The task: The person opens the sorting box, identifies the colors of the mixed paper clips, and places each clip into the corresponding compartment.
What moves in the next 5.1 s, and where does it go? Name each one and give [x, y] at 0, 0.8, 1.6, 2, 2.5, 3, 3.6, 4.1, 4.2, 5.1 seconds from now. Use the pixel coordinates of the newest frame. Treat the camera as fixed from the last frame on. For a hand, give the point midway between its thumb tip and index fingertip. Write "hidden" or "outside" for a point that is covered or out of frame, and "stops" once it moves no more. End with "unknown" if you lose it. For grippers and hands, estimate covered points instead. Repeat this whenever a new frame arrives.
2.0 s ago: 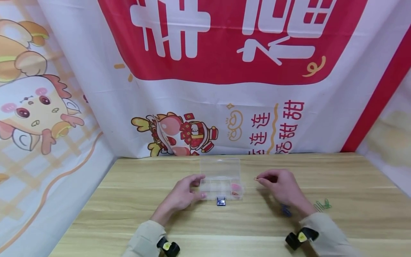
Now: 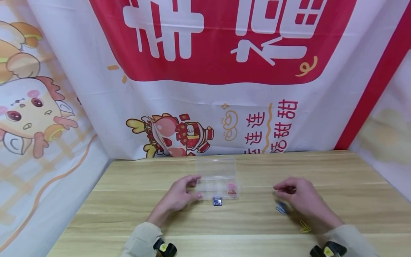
blue paper clip: [280, 203] [278, 200] [277, 199] [261, 191] [240, 181] [220, 180] [221, 184] stops
right hand: [271, 191] [276, 199] [276, 198] [271, 193] [238, 182] [220, 181] [219, 181] [240, 177] [244, 177] [276, 202]

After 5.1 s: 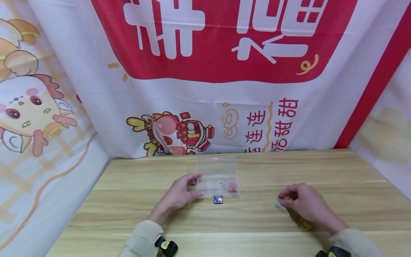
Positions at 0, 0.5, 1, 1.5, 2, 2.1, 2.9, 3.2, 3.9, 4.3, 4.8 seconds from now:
blue paper clip: [281, 202] [278, 197] [259, 184] [227, 173] [221, 178] [221, 179] [221, 183] [221, 183] hidden hidden hidden
right hand: [276, 200] [275, 198] [256, 184] [226, 174] [219, 177] [219, 178] [254, 185] [270, 197] [274, 207] stops

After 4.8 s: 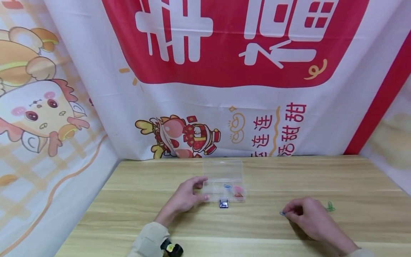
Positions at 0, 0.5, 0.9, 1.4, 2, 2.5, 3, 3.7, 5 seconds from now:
blue paper clip: [283, 213] [279, 207] [258, 187] [233, 179] [227, 184] [227, 186] hidden hidden hidden
green paper clip: [330, 210] [330, 210] [330, 210] [330, 210] [330, 210] [330, 210] [330, 210] hidden [323, 205]
right hand: [281, 213] [275, 204] [254, 187] [232, 179] [224, 183] [228, 180] [259, 180] [314, 195] [318, 205]

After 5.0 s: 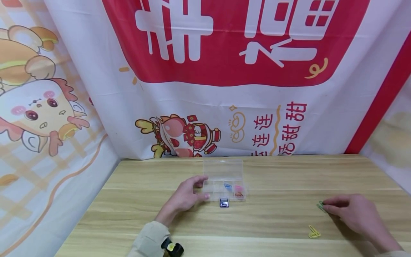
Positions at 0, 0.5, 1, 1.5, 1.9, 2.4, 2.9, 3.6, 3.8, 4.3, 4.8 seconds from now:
green paper clip: [323, 204] [323, 199] [303, 193] [270, 182] [248, 181] [231, 189] [231, 191] stops
right hand: [319, 204] [318, 198] [299, 191] [268, 176] [246, 177] [230, 186] [230, 186] [280, 184] [299, 189] [313, 200] [313, 200]

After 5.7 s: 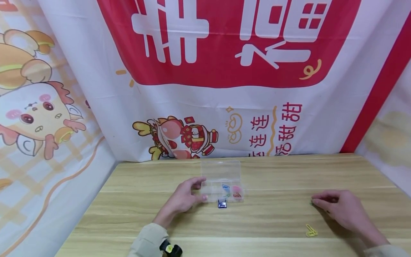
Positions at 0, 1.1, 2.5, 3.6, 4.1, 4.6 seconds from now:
green paper clip: [312, 202] [246, 184] [229, 193] hidden hidden hidden
green paper clip: [324, 203] [324, 203] [324, 203] [324, 203] [320, 204] [313, 201]
right hand: [308, 198] [244, 183] [234, 188] [316, 199] [315, 203] [308, 201]

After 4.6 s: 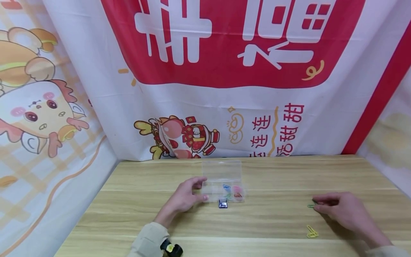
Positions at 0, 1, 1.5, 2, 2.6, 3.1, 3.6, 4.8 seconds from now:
green paper clip: [315, 202] [308, 203] [301, 193] [258, 184] [229, 191] [229, 194] hidden hidden
right hand: [309, 202] [306, 202] [299, 193] [257, 184] [228, 190] [230, 188] [278, 188] [305, 200]

